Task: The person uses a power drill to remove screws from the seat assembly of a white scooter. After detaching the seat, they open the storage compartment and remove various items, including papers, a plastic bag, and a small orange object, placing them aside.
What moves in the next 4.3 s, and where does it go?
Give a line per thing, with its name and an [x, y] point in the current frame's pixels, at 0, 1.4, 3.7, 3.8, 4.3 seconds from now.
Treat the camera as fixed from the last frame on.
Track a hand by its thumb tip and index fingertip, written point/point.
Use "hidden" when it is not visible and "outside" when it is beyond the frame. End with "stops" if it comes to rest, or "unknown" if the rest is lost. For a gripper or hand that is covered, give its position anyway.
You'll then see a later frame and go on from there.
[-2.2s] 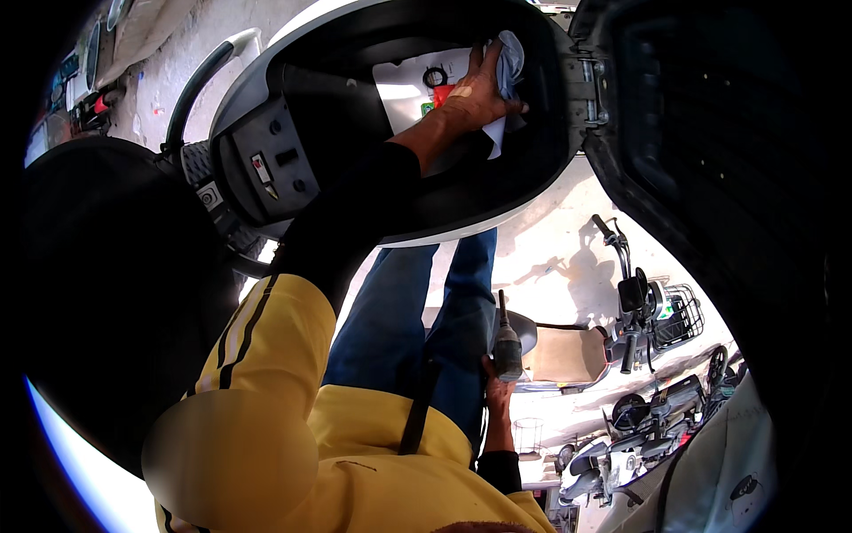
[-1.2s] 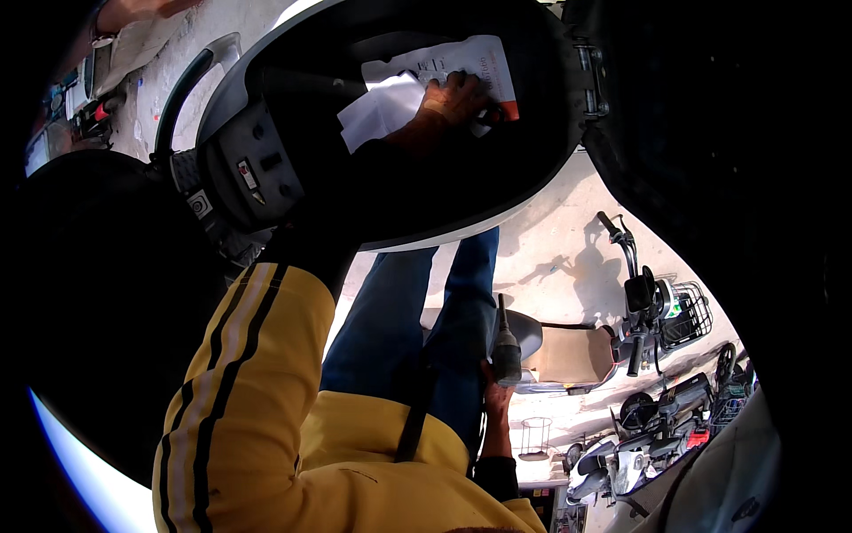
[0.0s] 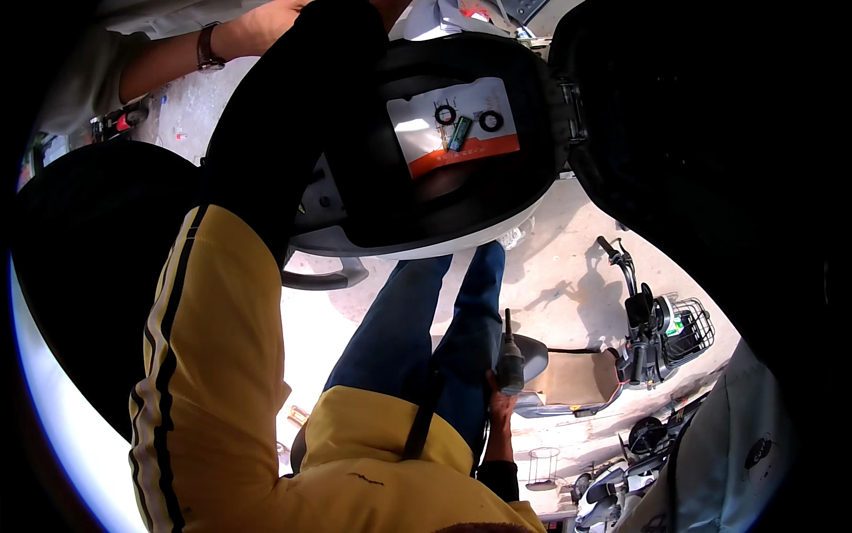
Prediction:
cordless power drill: [510, 368] [509, 371] [608, 430] [615, 442] [483, 174]
small green lighter: [459, 133] [484, 113] hidden hidden hidden
long metal socket bit: [507, 324] [507, 324] [615, 300] [674, 270] [461, 79]
left hand: outside [487, 134]/[495, 118] outside [357, 106]/[351, 72] [320, 155]/[306, 127]
right hand: [489, 372]/[500, 366] [487, 376]/[499, 367] [579, 430]/[589, 401] [626, 462]/[626, 408] [477, 117]/[480, 122]

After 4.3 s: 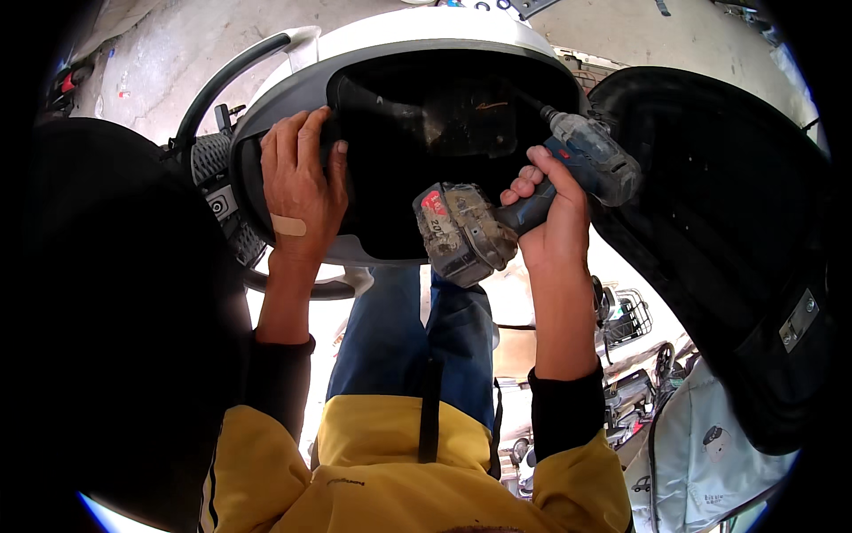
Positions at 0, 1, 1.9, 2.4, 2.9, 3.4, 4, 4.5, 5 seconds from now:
cordless power drill: [532, 207] [497, 161] [500, 152] [493, 158] [492, 158] [499, 158] [494, 205] [481, 193] [477, 183]
left hand: [338, 146]/[330, 110] [345, 128]/[331, 92] [346, 129]/[331, 91] [354, 107]/[330, 76] [351, 107]/[328, 75] [354, 98]/[330, 66] [353, 100]/[327, 68] stops
right hand: [540, 149]/[537, 152] [500, 126]/[499, 130] [496, 124]/[496, 125] [492, 127]/[493, 128] [489, 128]/[493, 130] [497, 125]/[500, 127] [506, 170]/[510, 183] [496, 164]/[497, 174] [492, 157]/[494, 162]

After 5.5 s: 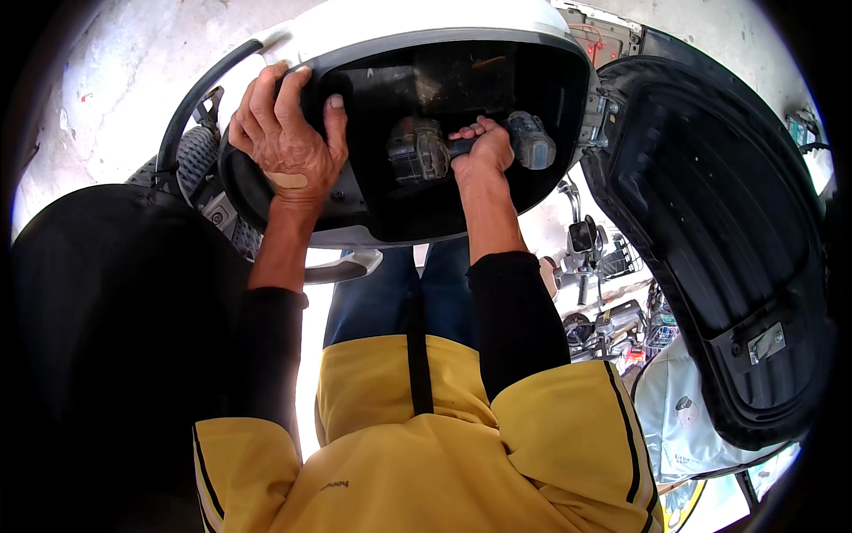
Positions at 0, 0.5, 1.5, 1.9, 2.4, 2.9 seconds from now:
cordless power drill: [469, 147] [467, 148] [523, 316] [492, 320] [497, 307] [493, 321]
long metal socket bit: hidden hidden [543, 152] [535, 190] [524, 227] [464, 289]
left hand: [337, 99]/[307, 69] [341, 93]/[313, 65] [429, 127]/[444, 104] [520, 97]/[518, 73] [526, 252]/[526, 229] [458, 290]/[463, 282]
right hand: [481, 118]/[479, 121] [483, 121]/[484, 125] [517, 309]/[523, 295] [477, 322]/[485, 318] [478, 307]/[492, 290] [480, 328]/[481, 308]

